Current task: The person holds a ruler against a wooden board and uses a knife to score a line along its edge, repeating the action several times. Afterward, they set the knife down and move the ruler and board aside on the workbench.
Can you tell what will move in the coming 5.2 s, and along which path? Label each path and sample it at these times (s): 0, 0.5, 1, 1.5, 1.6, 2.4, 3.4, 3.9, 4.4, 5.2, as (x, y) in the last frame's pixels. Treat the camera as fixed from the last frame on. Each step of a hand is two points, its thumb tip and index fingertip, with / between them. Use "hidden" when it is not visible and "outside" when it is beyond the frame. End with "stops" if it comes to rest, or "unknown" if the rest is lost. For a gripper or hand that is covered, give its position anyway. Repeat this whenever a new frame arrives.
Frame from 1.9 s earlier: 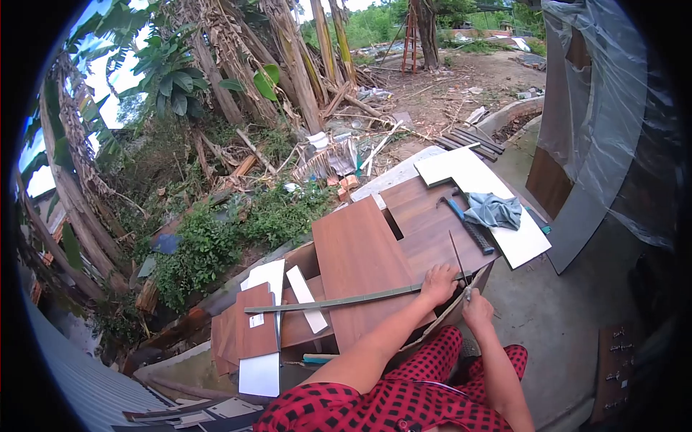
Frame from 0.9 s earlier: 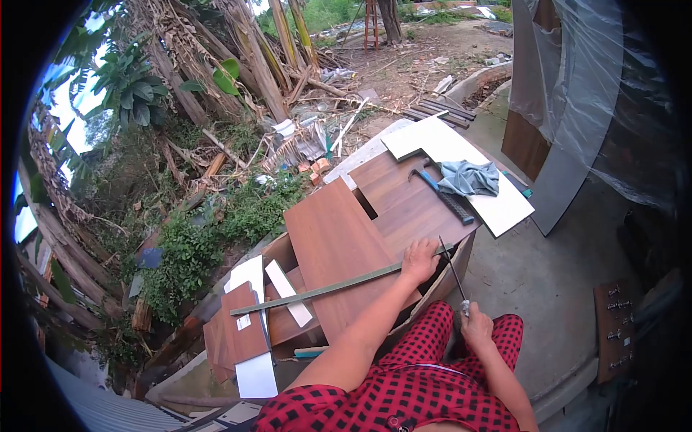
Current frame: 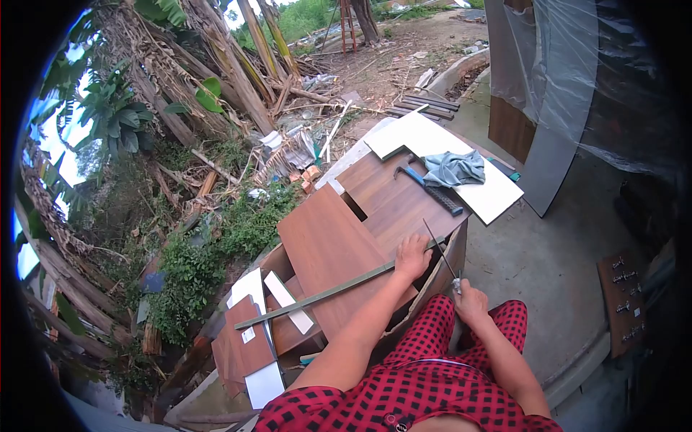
small hand saw with white wrapped handle: (446, 259) (452, 275) (439, 246) (436, 240) (437, 243) (448, 265) (440, 250) (452, 272) (446, 263) (455, 279)
right hand: (455, 291)/(463, 288) (462, 308)/(470, 306) (450, 281)/(458, 278) (446, 271)/(454, 267) (448, 278)/(457, 275) (457, 301)/(467, 299) (450, 281)/(458, 280) (461, 308)/(470, 303) (455, 298)/(464, 294) (464, 309)/(468, 308)

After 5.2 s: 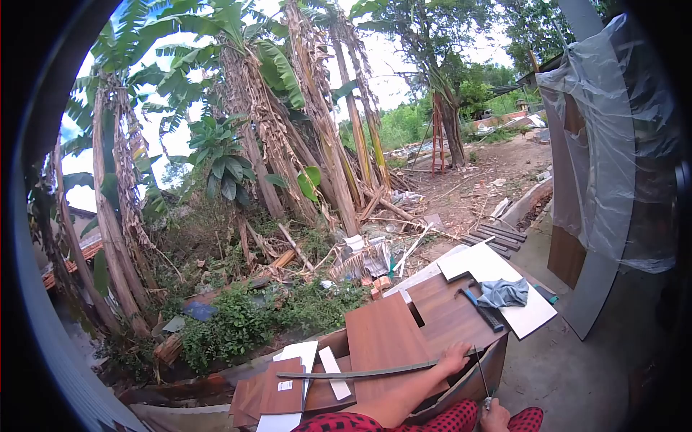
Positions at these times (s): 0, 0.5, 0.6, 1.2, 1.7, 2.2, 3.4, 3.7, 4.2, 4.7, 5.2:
small hand saw with white wrapped handle: (482, 378) (482, 381) (482, 381) (482, 379) (474, 348) (476, 352) (478, 361) stops
right hand: (484, 403)/(488, 404) (480, 406)/(486, 406) (480, 411)/(490, 408) (481, 409)/(491, 408) (478, 376)/(486, 374) (478, 378)/(486, 376) (481, 389)/(488, 387) (481, 388)/(488, 386) (484, 393)/(490, 391) stops

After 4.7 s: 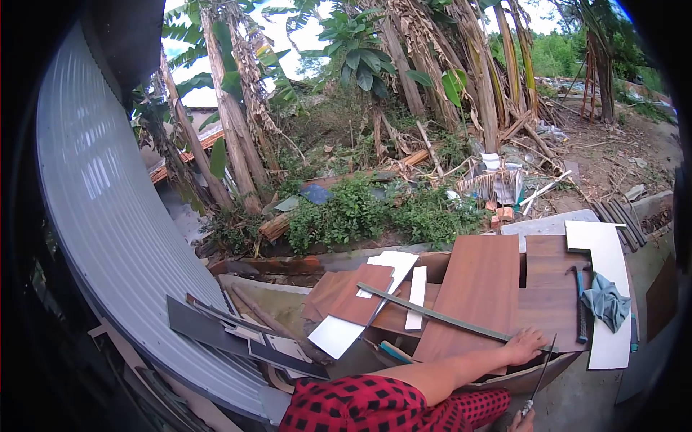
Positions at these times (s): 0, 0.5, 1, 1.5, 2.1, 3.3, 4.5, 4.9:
small hand saw with white wrapped handle: (542, 376) (544, 369) (544, 371) (549, 352) (550, 352) (547, 365) (555, 376) (567, 343)
left hand: (535, 354)/(543, 341) (537, 352)/(543, 342) (537, 351)/(542, 341) (535, 352)/(540, 343) (538, 353)/(541, 344) (540, 353)/(542, 344) (556, 348)/(557, 340) (555, 349)/(556, 341)
right hand: (518, 410)/(525, 408) (522, 406)/(526, 409) (521, 408)/(525, 412) (532, 388)/(537, 392) (533, 384)/(538, 390) (529, 397)/(533, 401) (534, 408)/(539, 412) (554, 371)/(558, 374)

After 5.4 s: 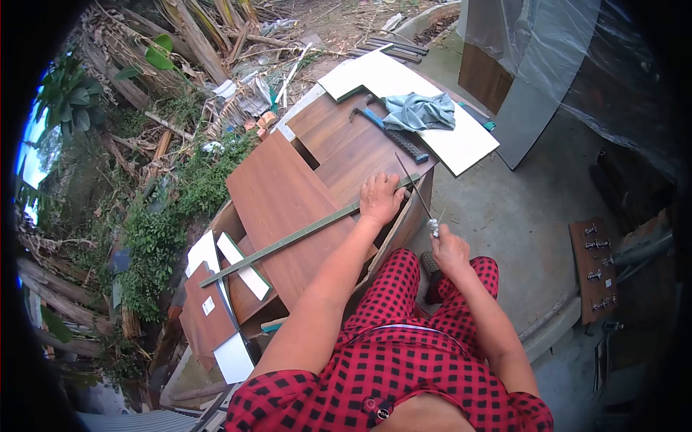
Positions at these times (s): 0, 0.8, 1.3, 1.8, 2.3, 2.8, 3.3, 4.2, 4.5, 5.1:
small hand saw with white wrapped handle: (418, 195) (407, 173) (421, 198) (431, 217) (417, 190) (403, 168) (417, 190) (407, 176) (424, 206) (427, 210)
right hand: (433, 235)/(442, 235) (421, 209)/(430, 208) (436, 238)/(444, 237) (443, 257)/(452, 256) (431, 231)/(441, 229) (418, 201)/(427, 200) (432, 229)/(441, 227) (423, 216)/(432, 214) (438, 247)/(447, 246) (440, 251)/(448, 250)

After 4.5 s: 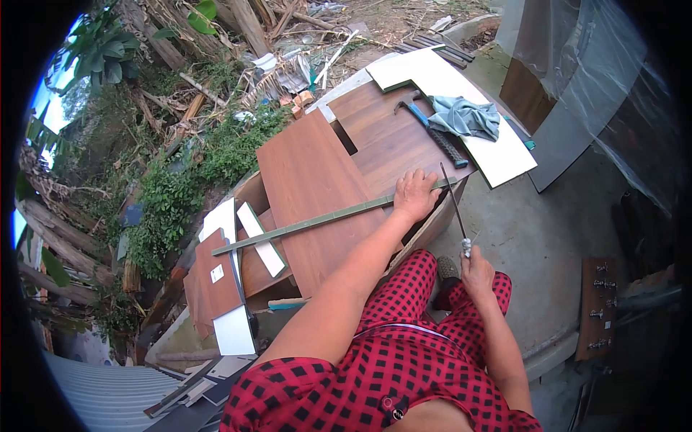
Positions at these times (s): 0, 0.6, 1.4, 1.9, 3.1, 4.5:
right hand: (462, 255)/(471, 255) (463, 259)/(471, 259) (459, 241)/(468, 242) (462, 262)/(471, 263) (460, 250)/(468, 250) (463, 262)/(472, 263)

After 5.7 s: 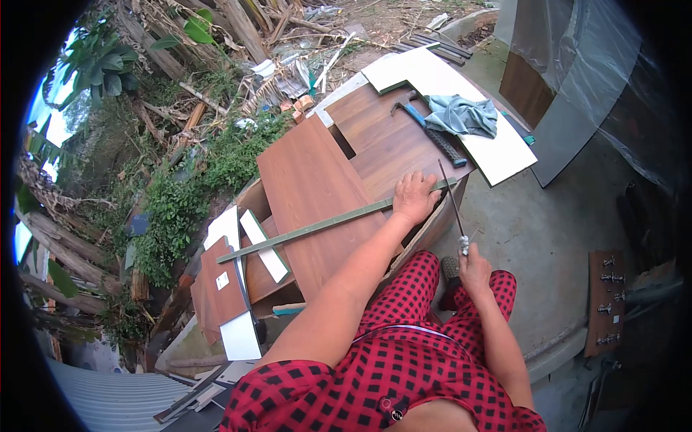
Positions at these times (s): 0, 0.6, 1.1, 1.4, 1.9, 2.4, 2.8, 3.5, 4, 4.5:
small hand saw with white wrapped handle: (455, 210) (452, 196) (458, 220) (457, 218) (457, 218) (456, 218) (456, 218) (453, 197) (450, 189) (444, 175)

